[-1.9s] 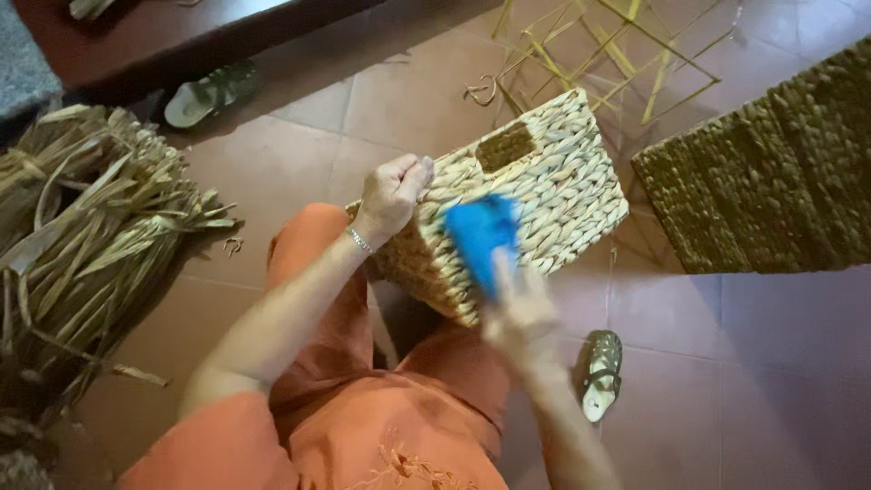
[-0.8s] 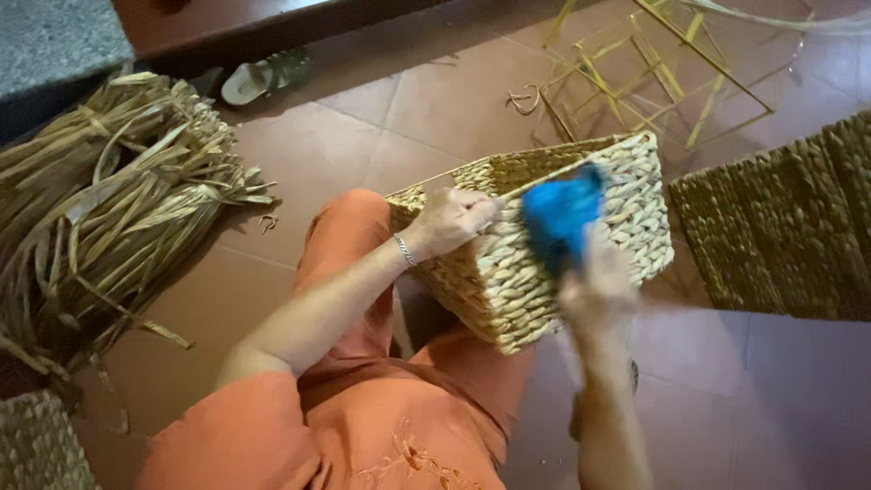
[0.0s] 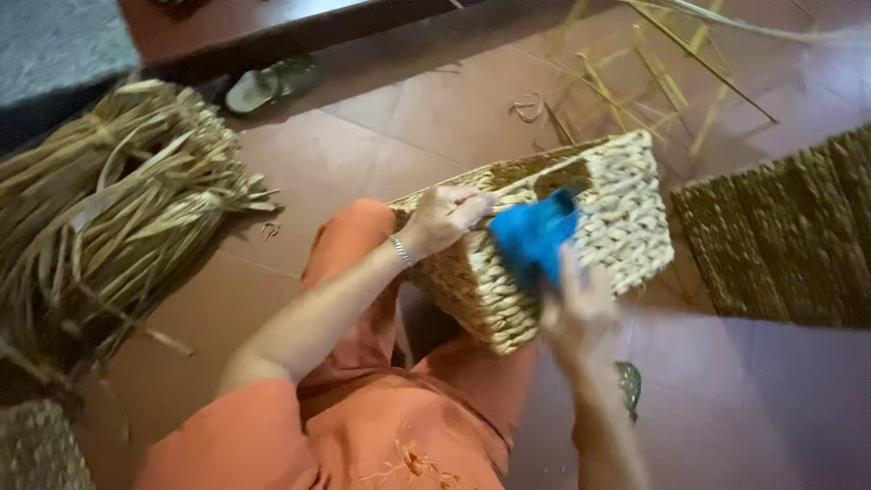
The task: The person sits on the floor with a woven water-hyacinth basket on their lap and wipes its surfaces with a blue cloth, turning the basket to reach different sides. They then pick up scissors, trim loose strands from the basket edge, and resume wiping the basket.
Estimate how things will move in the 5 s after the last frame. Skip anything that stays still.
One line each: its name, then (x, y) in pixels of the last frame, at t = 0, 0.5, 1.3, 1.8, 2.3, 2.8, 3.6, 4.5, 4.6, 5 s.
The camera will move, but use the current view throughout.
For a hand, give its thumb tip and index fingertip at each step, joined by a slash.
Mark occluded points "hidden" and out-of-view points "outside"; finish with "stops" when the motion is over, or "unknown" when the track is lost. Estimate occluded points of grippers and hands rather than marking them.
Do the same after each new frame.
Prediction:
woven water-hyacinth basket with handle cutouts: (533, 234) (525, 257) (498, 258) (511, 263) (536, 259) (542, 275) (531, 251) (429, 229) (423, 229) (493, 228)
blue cloth: (535, 240) (594, 234) (624, 234) (584, 234) (482, 297) (662, 207) (663, 231) (498, 271) (496, 269) (513, 273)
left hand: (483, 201)/(487, 208) (434, 210)/(437, 220) (421, 217)/(415, 231) (421, 224)/(425, 229) (435, 219)/(435, 231) (466, 233)/(456, 254) (437, 215)/(438, 230) (475, 111)/(446, 122) (499, 132)/(474, 127) (519, 132)/(516, 123)
right hand: (553, 288)/(566, 243) (590, 285)/(616, 251) (598, 270)/(646, 252) (592, 272)/(626, 239) (497, 353)/(512, 313) (636, 235)/(686, 220) (664, 251)/(677, 235) (495, 326)/(524, 286) (494, 326)/(522, 285) (513, 330)/(544, 288)

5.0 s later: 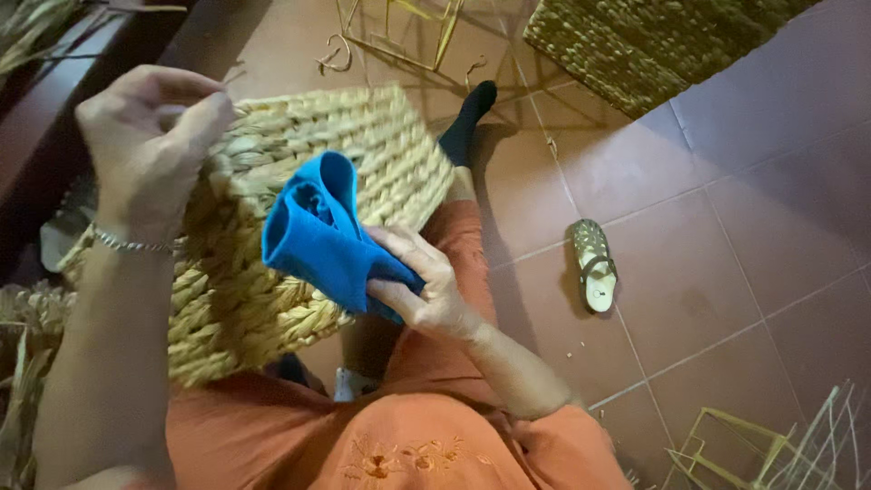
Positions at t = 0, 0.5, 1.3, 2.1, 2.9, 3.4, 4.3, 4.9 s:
woven water-hyacinth basket with handle cutouts: (272, 218) (342, 196) (353, 209) (347, 210) (344, 208) (336, 218) (299, 278) (303, 286)
blue cloth: (331, 241) (305, 330) (320, 168) (331, 112) (366, 95) (284, 259) (228, 282) (247, 282)
left hand: (216, 105)/(211, 97) (250, 291)/(254, 287) (267, 281)/(278, 285) (259, 281)/(272, 298) (257, 277)/(265, 303) (258, 302)/(268, 331) (192, 310)/(204, 302) (244, 297)/(263, 285)
right hand: (375, 290)/(370, 234) (348, 347)/(321, 315) (363, 203)/(335, 166) (364, 149)/(355, 107) (390, 132)/(391, 89) (332, 301)/(314, 261) (499, 483)/(508, 485) outside

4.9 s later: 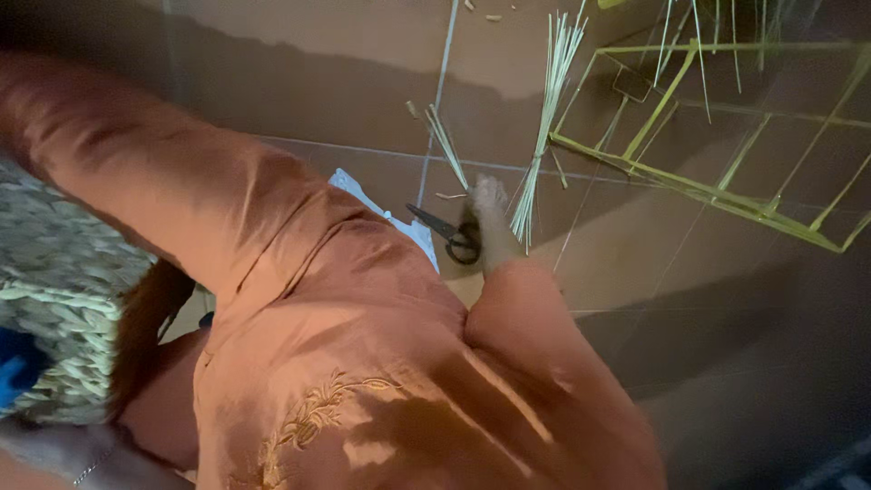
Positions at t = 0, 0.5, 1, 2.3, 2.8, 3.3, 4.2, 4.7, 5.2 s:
woven water-hyacinth basket with handle cutouts: (75, 286) (62, 290) outside outside outside outside outside outside outside
blue cloth: (19, 365) (1, 369) outside outside stops
black-handled scissors: (449, 233) (444, 224) (426, 144) outside outside outside outside outside outside
left hand: (15, 392)/(32, 347) outside (1, 358)/(7, 344) outside outside outside outside outside outside
right hand: (462, 183)/(480, 167) (436, 232)/(451, 209) (411, 142)/(426, 124) outside outside outside outside outside outside

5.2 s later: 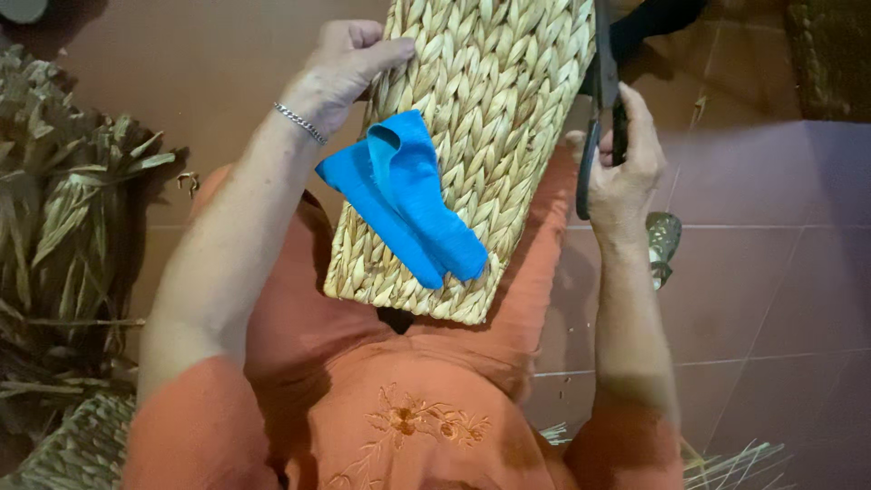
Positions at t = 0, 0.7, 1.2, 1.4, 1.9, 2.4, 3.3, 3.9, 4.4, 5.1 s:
woven water-hyacinth basket with handle cutouts: (460, 143) (461, 136) (465, 127) (465, 127) (464, 126) (465, 130) (462, 134) (457, 138) (437, 155) (437, 155)
blue cloth: (404, 197) (404, 197) (404, 197) (404, 197) (404, 197) (404, 197) (404, 197) (404, 197) (419, 203) (537, 118)
black-handled scissors: (604, 88) (569, 103) (571, 75) (563, 79) (572, 77) (556, 84) (548, 55) (630, 144) (569, 270) (541, 323)
left hand: (410, 48)/(405, 61) outside (442, 16)/outside (443, 15)/outside (441, 16)/outside (439, 20)/outside (438, 18)/outside (436, 9)/outside (366, 189)/(416, 171) (377, 200)/(370, 183)
right hand: (571, 130)/(621, 81) (549, 157)/(588, 99) (566, 153)/(585, 88) (563, 155)/(577, 94) (560, 151)/(592, 92) (535, 161)/(569, 103) (529, 148)/(567, 73) (608, 179)/(639, 145) (539, 272)/(570, 239) (516, 323)/(554, 286)

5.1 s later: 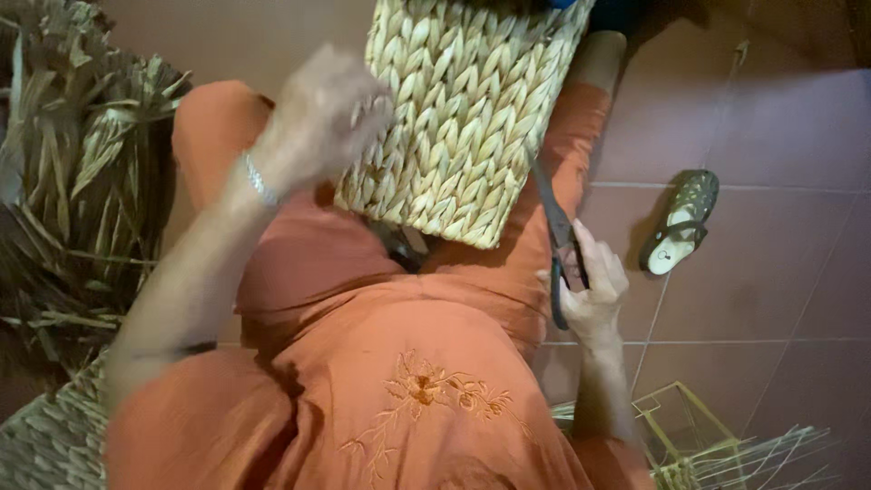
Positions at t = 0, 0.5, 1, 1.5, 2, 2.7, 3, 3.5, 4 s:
woven water-hyacinth basket with handle cutouts: (456, 102) (470, 94) (468, 96) (457, 105) (453, 123) (442, 95) (442, 59) (468, 10) (447, 42)
blue cloth: (561, 4) (561, 4) (561, 4) (561, 4) (561, 4) (561, 4) (561, 4) (385, 181) outside
black-handled scissors: (559, 231) (471, 250) (441, 233) (519, 243) (605, 258) (574, 245) (574, 245) hidden hidden
left hand: (390, 115)/(384, 95) (375, 173)/(372, 169) (376, 167)/(373, 167) (276, 89)/(283, 49) (368, 145)/(379, 146) (329, 94)/(339, 119) (337, 95)/(351, 115) (338, 95)/(346, 132) (333, 91)/(347, 120)
right hand: (535, 265)/(577, 223) (489, 280)/(505, 228) (467, 251)/(466, 203) (535, 226)/(552, 196) (594, 239)/(611, 235) (604, 197)/(619, 195) (500, 44)/outside (424, 211)/(398, 201) outside

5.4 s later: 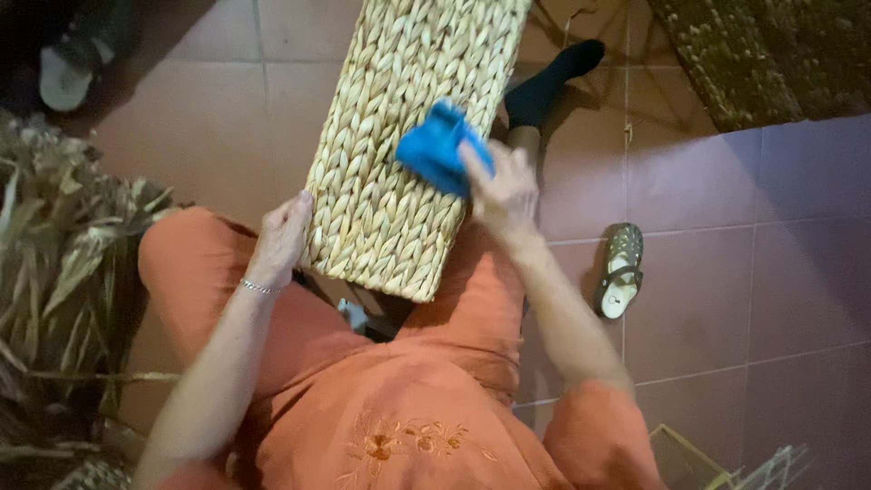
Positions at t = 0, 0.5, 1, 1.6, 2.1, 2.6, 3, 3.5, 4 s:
woven water-hyacinth basket with handle cutouts: (408, 136) (395, 131) (405, 136) (446, 58) (434, 74) (429, 99) (439, 94) (431, 86) (427, 108)
blue cloth: (444, 150) (491, 154) (515, 135) (499, 217) (414, 178) outside (377, 225) (347, 111) (369, 118)
left hand: (307, 195)/(322, 202) (341, 34)/(341, 51) outside/(371, 8) (324, 149)/(339, 134) (318, 129)/(333, 148) (321, 184)/(345, 189) (283, 146)/(311, 187) (354, 184)/(308, 87) (344, 143)/(375, 120)
right hand: (477, 175)/(462, 144) (499, 141)/(501, 121) (518, 131)/(516, 109) (504, 212)/(511, 185) (464, 236)/(447, 205) outside (417, 264)/(382, 227) (368, 212)/(360, 127) (552, 268)/(557, 258)

